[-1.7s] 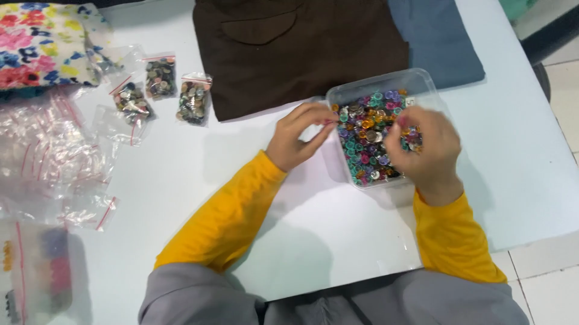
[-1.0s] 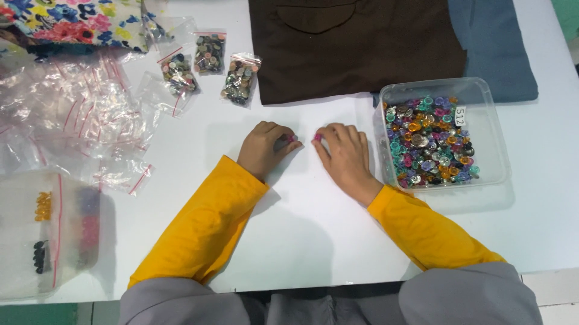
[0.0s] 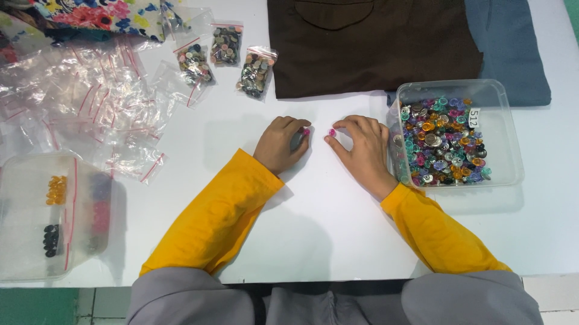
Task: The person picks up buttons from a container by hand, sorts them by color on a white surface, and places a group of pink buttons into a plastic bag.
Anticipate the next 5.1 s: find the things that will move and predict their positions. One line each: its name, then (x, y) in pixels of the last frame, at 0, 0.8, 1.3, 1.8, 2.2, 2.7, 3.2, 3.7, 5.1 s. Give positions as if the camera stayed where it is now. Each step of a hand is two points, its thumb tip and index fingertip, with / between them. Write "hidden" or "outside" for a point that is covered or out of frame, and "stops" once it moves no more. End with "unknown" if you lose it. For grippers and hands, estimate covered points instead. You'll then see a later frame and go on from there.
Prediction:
pink button: (305, 132) (293, 133) stops
pink button: (332, 132) (317, 131) stops
left hand: (308, 139)/(308, 126) (311, 138)/(310, 120) (405, 146)/(414, 133) (408, 159)/(408, 150) (411, 161)/(410, 146) (404, 131)/(408, 130) (426, 132)/(422, 121) (283, 112)/(285, 96) (257, 138)/(258, 127)
right hand: (328, 138)/(335, 129) (330, 144)/(333, 130) (417, 152)/(409, 138) (431, 163)/(431, 155) (422, 157)/(426, 153) (421, 154)/(420, 145) (447, 130)/(438, 137) (312, 162)/(301, 153) (305, 136)/(302, 126)

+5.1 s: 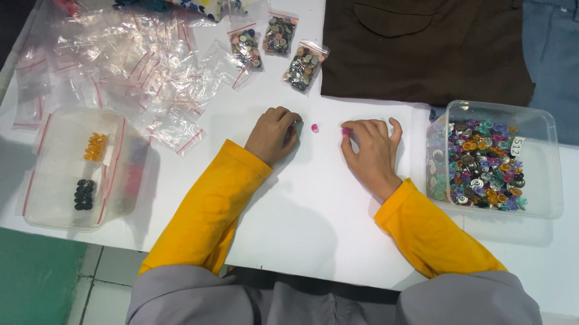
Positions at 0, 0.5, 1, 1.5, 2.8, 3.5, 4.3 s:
pink button: hidden hidden hidden hidden hidden (469, 153) (346, 136)
left hand: (296, 131)/(299, 120) (304, 135)/(304, 117) (290, 129)/(296, 116) (338, 151)/(347, 141) (472, 169)/(469, 156) (469, 160)/(482, 156) (347, 142)/(348, 130)
right hand: (346, 137)/(345, 127) (361, 139)/(360, 122) (367, 138)/(365, 124) (362, 176)/(358, 171) (490, 166)/(488, 151) (459, 179)/(458, 171) (366, 162)/(364, 154)

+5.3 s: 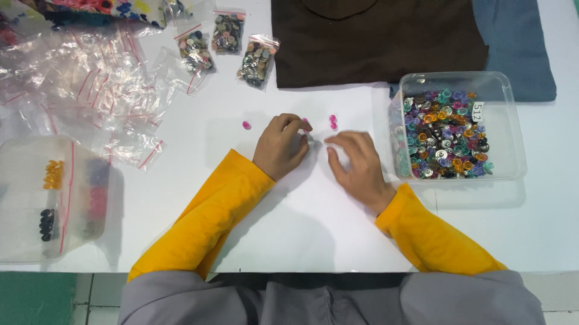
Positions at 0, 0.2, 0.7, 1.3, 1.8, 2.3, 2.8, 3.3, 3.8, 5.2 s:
pink button: hidden hidden hidden hidden hidden hidden (384, 106) (244, 123) (242, 132) hidden
pink button: hidden hidden hidden hidden hidden hidden (449, 120) (351, 126) (277, 131) (285, 129)
left hand: (304, 137)/(308, 129) (335, 131)/(343, 123) (416, 138)/(425, 115) (408, 119)/(408, 118) (418, 112)/(420, 106) (437, 114)/(429, 112) (382, 113)/(391, 100) (247, 125)/(243, 117) (248, 137)/(241, 115) (290, 128)/(292, 109)
right hand: (329, 147)/(325, 141) (350, 165)/(350, 161) (438, 137)/(435, 111) (447, 136)/(441, 117) (462, 120)/(453, 107) (444, 133)/(447, 127) (449, 124)/(454, 115) (299, 140)/(288, 137) (279, 133)/(269, 122) (326, 134)/(326, 115)

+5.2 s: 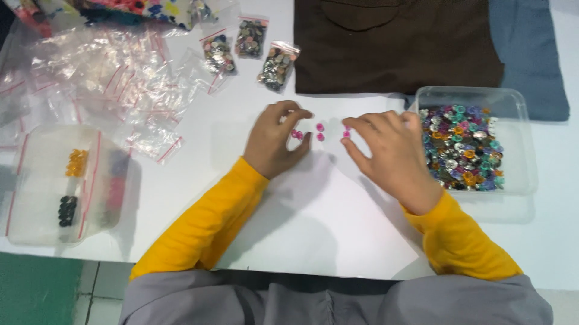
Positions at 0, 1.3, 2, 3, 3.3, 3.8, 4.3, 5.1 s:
pink button: hidden hidden hidden hidden (470, 125) (469, 124) (293, 126) (233, 136)
pink button: hidden hidden (495, 126) (492, 124) (491, 124) (472, 125) (301, 126) (233, 135)
left hand: (307, 133)/(311, 114) (436, 126)/(444, 125) (479, 139)/(481, 130) (467, 142)/(471, 132) (463, 135)/(471, 125) (470, 130)/(481, 123) (298, 129)/(302, 121) (237, 141)/(231, 133)
right hand: (343, 140)/(344, 122) (469, 140)/(471, 124) (504, 138)/(482, 115) (490, 132)/(486, 122) (491, 129)/(483, 118) (478, 125)/(463, 117) (306, 121)/(302, 112) (236, 132)/(232, 129)

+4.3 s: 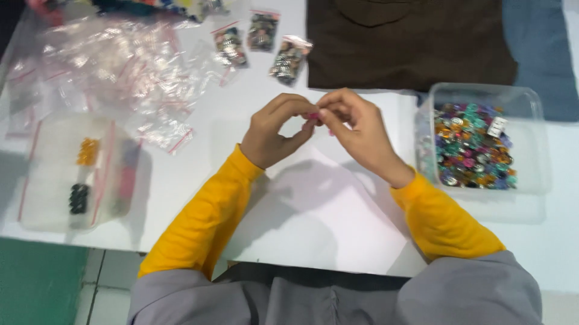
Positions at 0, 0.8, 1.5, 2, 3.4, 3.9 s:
pink button: (308, 116) (244, 126) hidden hidden hidden hidden
pink button: (316, 116) (245, 125) hidden hidden hidden hidden
small clear zip bag: hidden (190, 66) (190, 66) (221, 82) (220, 128) (205, 119)
left hand: (313, 119)/(318, 111) (248, 131)/(242, 123) (219, 116)/(217, 107) (225, 117)/(221, 107) (249, 140)/(227, 104) (227, 122)/(199, 91)
right hand: (321, 112)/(317, 103) (248, 122)/(244, 119) (221, 105)/(204, 85) (250, 121)/(232, 96) (220, 110)/(224, 112) (246, 128)/(242, 124)

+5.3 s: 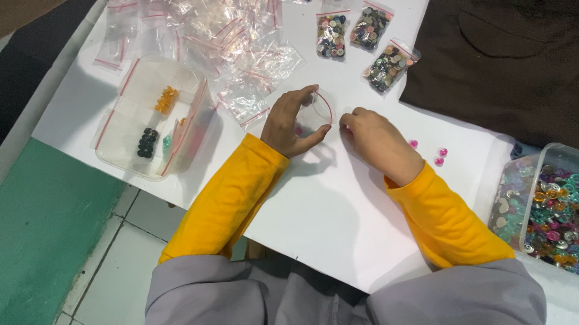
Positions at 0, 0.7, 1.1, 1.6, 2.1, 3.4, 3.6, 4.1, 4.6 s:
pink button: (442, 153) (442, 153) (442, 153) hidden hidden hidden (445, 119) hidden hidden
pink button: (439, 162) (439, 162) (439, 162) (439, 162) hidden hidden (454, 125) hidden hidden
small clear zip bag: (312, 114) (323, 124) (340, 129) (394, 133) (385, 126) (386, 132) (388, 135) (385, 133) (405, 104)
left hand: (329, 126)/(315, 86) (337, 138)/(328, 98) (354, 142)/(351, 103) (405, 149)/(409, 109) (396, 139)/(392, 99) (398, 148)/(397, 109) (399, 151)/(399, 112) (397, 150)/(396, 110) (383, 117)/(385, 114)
right hand: (350, 135)/(343, 125) (353, 108)/(349, 100) (386, 152)/(377, 144) (417, 126)/(420, 115) (414, 155)/(411, 143) (433, 151)/(427, 142) (440, 122)/(442, 113) (401, 137)/(418, 108) (407, 114)/(418, 98)

